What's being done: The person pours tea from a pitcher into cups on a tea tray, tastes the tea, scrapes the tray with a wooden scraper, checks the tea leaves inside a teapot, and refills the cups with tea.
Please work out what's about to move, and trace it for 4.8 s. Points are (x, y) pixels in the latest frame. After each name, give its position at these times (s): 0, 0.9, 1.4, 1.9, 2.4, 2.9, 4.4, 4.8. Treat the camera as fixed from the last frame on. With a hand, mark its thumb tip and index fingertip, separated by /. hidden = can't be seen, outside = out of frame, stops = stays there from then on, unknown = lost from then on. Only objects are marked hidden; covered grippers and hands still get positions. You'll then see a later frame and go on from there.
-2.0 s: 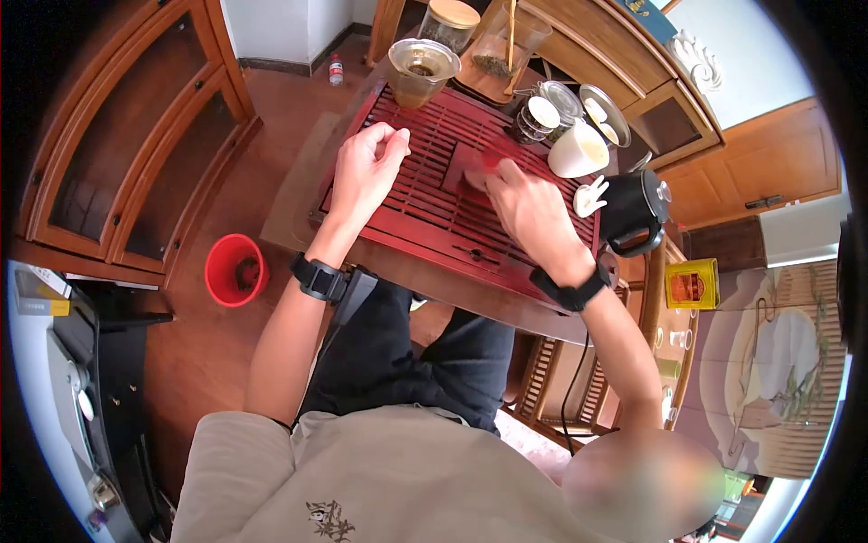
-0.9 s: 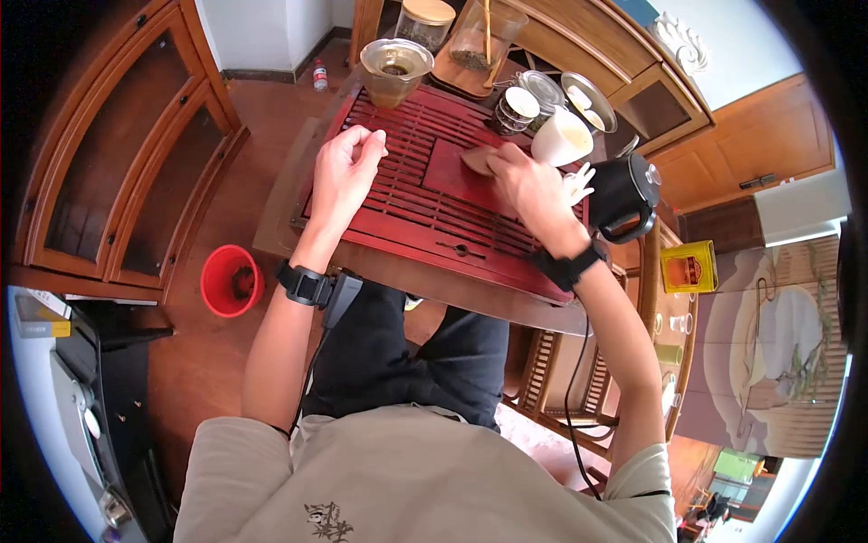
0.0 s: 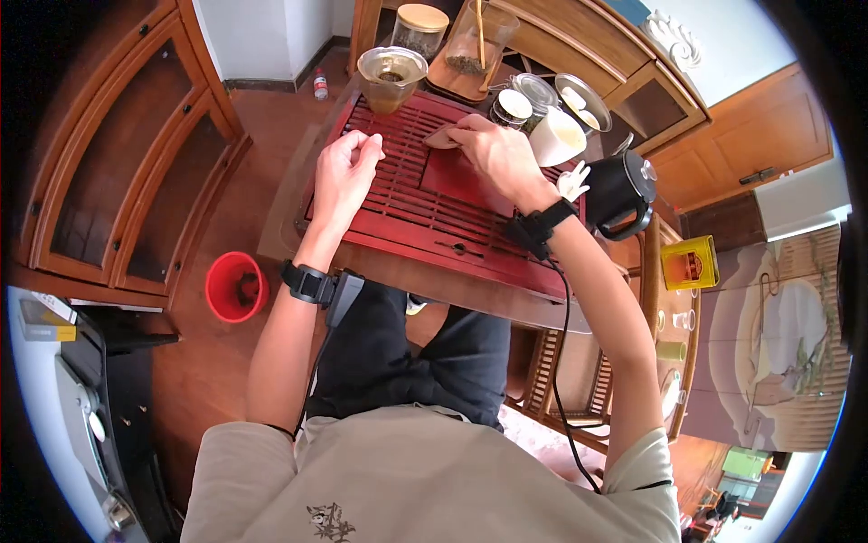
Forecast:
folded brown tea cloth (scraper-like pad): (441, 138) (497, 151) (522, 197) (527, 186) (501, 158) (507, 238) (501, 187) (459, 165)
right hand: (470, 144)/(453, 136) (522, 156)/(506, 143) (543, 208)/(541, 204) (529, 192)/(541, 195) (516, 170)/(521, 172) (525, 260)/(523, 249) (505, 197)/(511, 192) (471, 177)/(476, 171)

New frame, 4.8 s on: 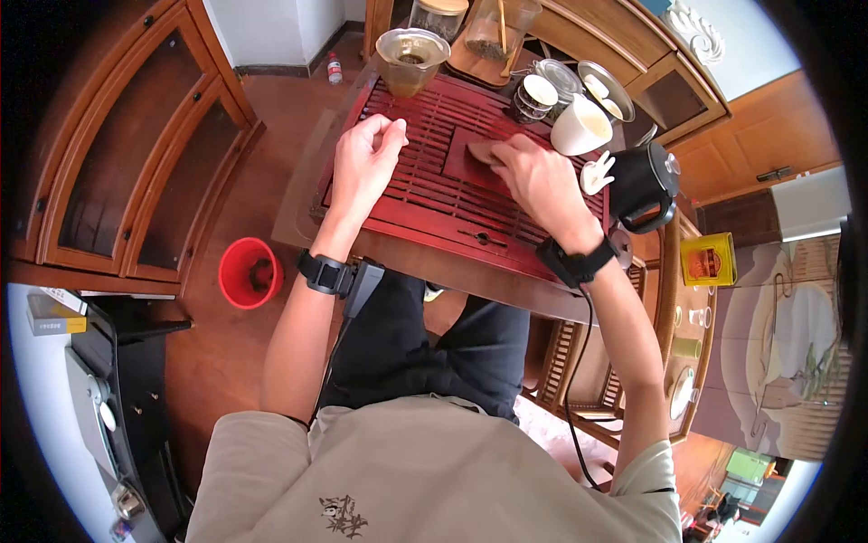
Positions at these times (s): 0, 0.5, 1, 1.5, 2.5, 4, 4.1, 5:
folded brown tea cloth (scraper-like pad): (483, 152) (492, 183) (501, 211) (500, 214) (474, 186) (476, 164) (483, 144) (475, 141)
right hand: (496, 165)/(501, 158) (504, 204)/(518, 199) (519, 236)/(521, 219) (522, 237)/(521, 220) (484, 202)/(487, 193) (483, 175)/(499, 177) (492, 156)/(508, 160) (486, 157)/(496, 157)

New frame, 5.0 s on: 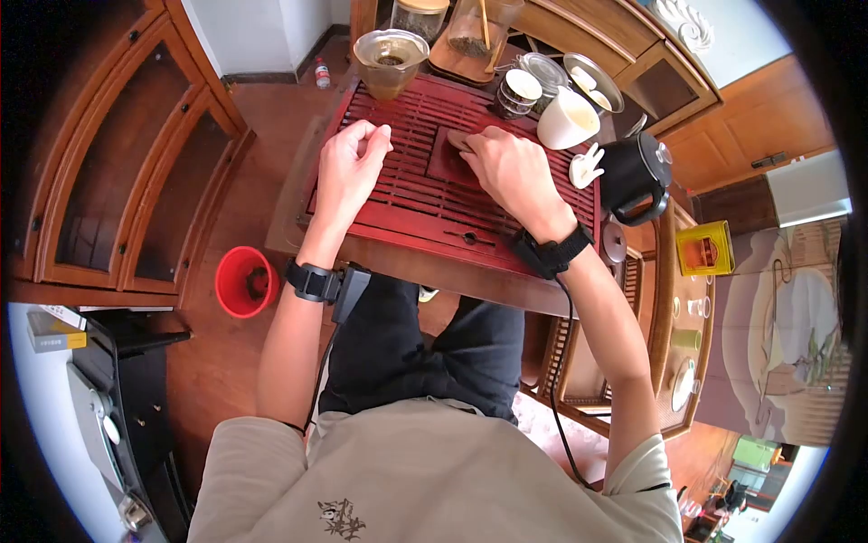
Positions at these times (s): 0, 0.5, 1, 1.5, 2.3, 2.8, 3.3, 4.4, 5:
folded brown tea cloth (scraper-like pad): (458, 140) (441, 180) (439, 185) (441, 187) (442, 183) (442, 180) (443, 181) hidden hidden
right hand: (469, 155)/(480, 155) (451, 195)/(448, 179) (449, 203)/(449, 189) (454, 203)/(453, 188) unknown

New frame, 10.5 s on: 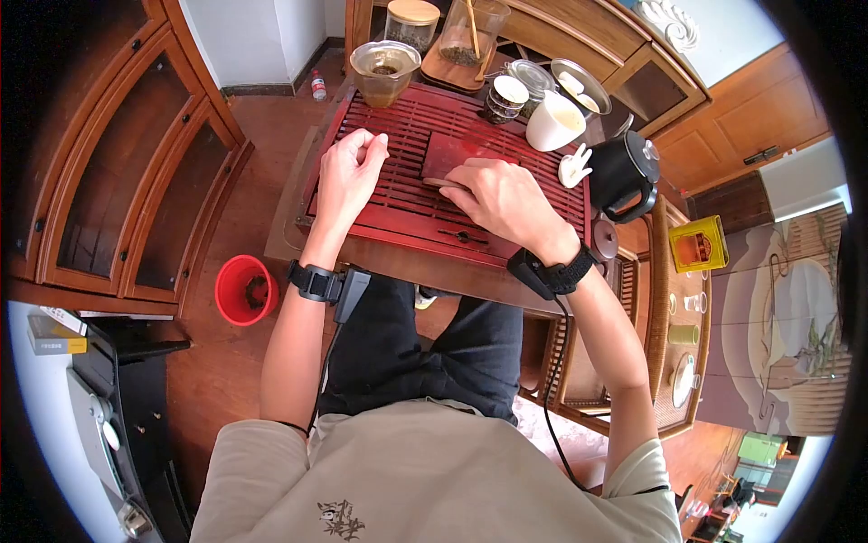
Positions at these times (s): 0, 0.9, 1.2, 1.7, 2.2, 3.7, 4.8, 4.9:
folded brown tea cloth (scraper-like pad): hidden (437, 181) (437, 181) (437, 181) (437, 176) (420, 153) (381, 124) (430, 135)
left hand: (384, 138)/(376, 158) (385, 139)/(378, 157) (385, 139)/(377, 158) (385, 139)/(378, 159) (385, 138)/(377, 158) (383, 139)/(377, 157) (386, 134)/(362, 140) (432, 150)/(412, 154)

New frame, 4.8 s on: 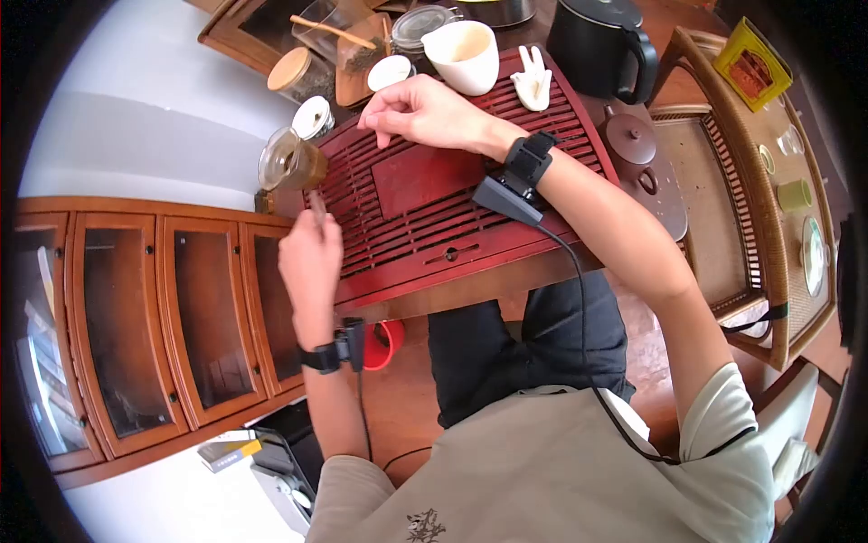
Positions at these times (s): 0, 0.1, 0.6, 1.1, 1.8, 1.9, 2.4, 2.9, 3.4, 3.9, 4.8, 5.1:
folded brown tea cloth (scraper-like pad): (317, 208) (357, 185) (356, 191) (359, 171) (300, 232) (309, 212) (364, 178) (341, 196) (356, 185) (340, 201) (356, 200) (376, 201)
white porcelain hand-shaped holder: (532, 81) (532, 81) (532, 81) (532, 81) (532, 81) (532, 81) (532, 81) (532, 81) (532, 81) (530, 83) (415, 192) (419, 190)
left hand: (325, 214)/(317, 229) (366, 198)/(358, 211) (351, 191)/(357, 211) (368, 184)/(361, 191) (300, 226)/(311, 247) (316, 213)/(322, 232) (366, 183)/(371, 201) (347, 205)/(347, 222) (361, 198)/(363, 208) (347, 211)/(355, 218) (361, 213)/(360, 223) (377, 217)/(371, 220)
right hand: (369, 119)/(364, 127) (371, 115)/(366, 123) (376, 107)/(371, 115) (366, 130)/(360, 135) (368, 133)/(362, 139) (367, 133)/(361, 139) (379, 80)/(380, 117) (391, 62)/(391, 100) outside (541, 77)/(549, 71) (411, 163)/(423, 159) (392, 161)/(400, 155)

